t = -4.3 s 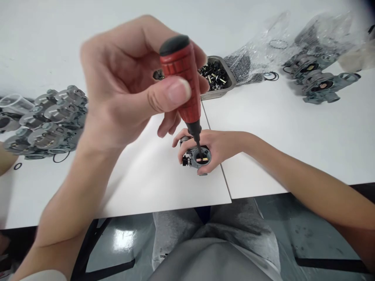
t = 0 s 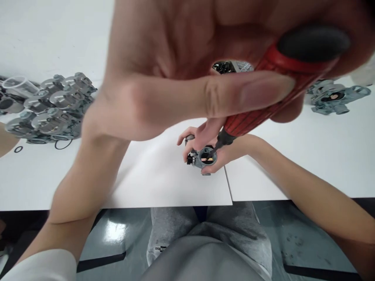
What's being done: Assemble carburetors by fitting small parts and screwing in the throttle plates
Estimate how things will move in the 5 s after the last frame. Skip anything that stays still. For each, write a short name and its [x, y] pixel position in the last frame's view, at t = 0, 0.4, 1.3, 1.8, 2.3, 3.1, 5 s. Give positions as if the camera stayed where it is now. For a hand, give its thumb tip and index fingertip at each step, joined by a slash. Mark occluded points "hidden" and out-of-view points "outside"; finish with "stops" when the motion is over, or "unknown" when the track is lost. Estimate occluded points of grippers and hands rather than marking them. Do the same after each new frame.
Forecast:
red-handled screwdriver: [261, 100] [249, 97] [241, 89] [247, 95] [234, 92] [223, 85] hidden

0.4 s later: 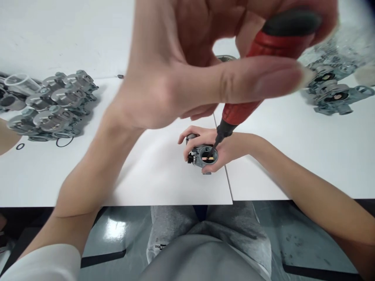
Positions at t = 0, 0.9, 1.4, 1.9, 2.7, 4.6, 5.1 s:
red-handled screwdriver: hidden [243, 87] [249, 93] [237, 88] [225, 82] hidden hidden

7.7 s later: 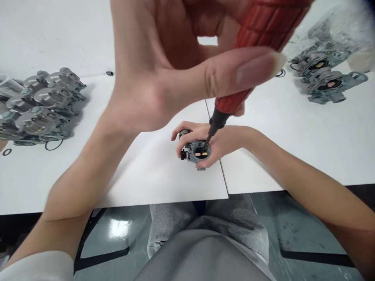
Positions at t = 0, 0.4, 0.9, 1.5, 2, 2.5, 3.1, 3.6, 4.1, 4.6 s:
red-handled screwdriver: [243, 74] hidden hidden hidden hidden hidden hidden hidden hidden [220, 77]

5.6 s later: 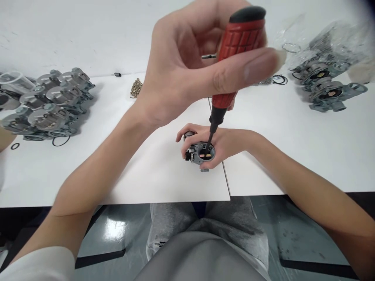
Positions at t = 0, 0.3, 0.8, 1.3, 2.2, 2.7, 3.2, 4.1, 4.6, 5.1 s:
red-handled screwdriver: [227, 86] [242, 86] [237, 87] [233, 88] [229, 88] [232, 89] [232, 90] [222, 88] hidden [224, 94]

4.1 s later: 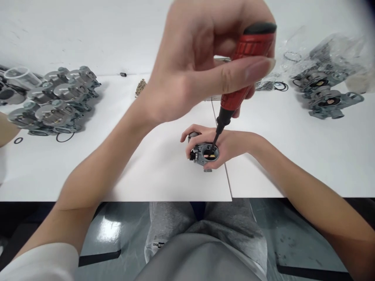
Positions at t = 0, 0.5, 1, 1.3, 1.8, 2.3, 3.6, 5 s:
red-handled screwdriver: [236, 92] hidden [234, 97] [257, 102] [246, 104] [181, 103] [170, 110] [171, 111]
gray carburetor with brass throttle plate: [204, 153] [204, 153] [203, 154] [203, 153] [203, 154] [202, 153] [302, 96] [352, 97]
right hand: [207, 168]/[191, 159] [206, 167]/[189, 158] [206, 168]/[188, 158] [206, 168]/[188, 158] [206, 171]/[188, 157] [205, 168]/[188, 160] [296, 107]/[291, 95] outside

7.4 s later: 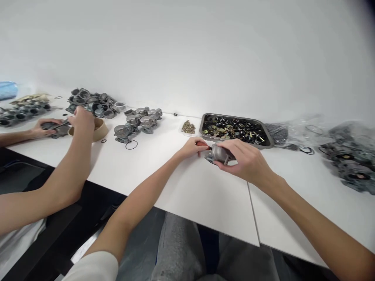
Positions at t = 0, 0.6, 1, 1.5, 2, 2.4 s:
gray carburetor body: [219, 155] [243, 183] [244, 190] [241, 189] [232, 185] [233, 184]
right hand: [218, 158]/[216, 146] [244, 192]/[241, 187] [250, 208]/[247, 204] [237, 182]/[244, 180] [243, 195]/[229, 188] [242, 159]/[238, 160]

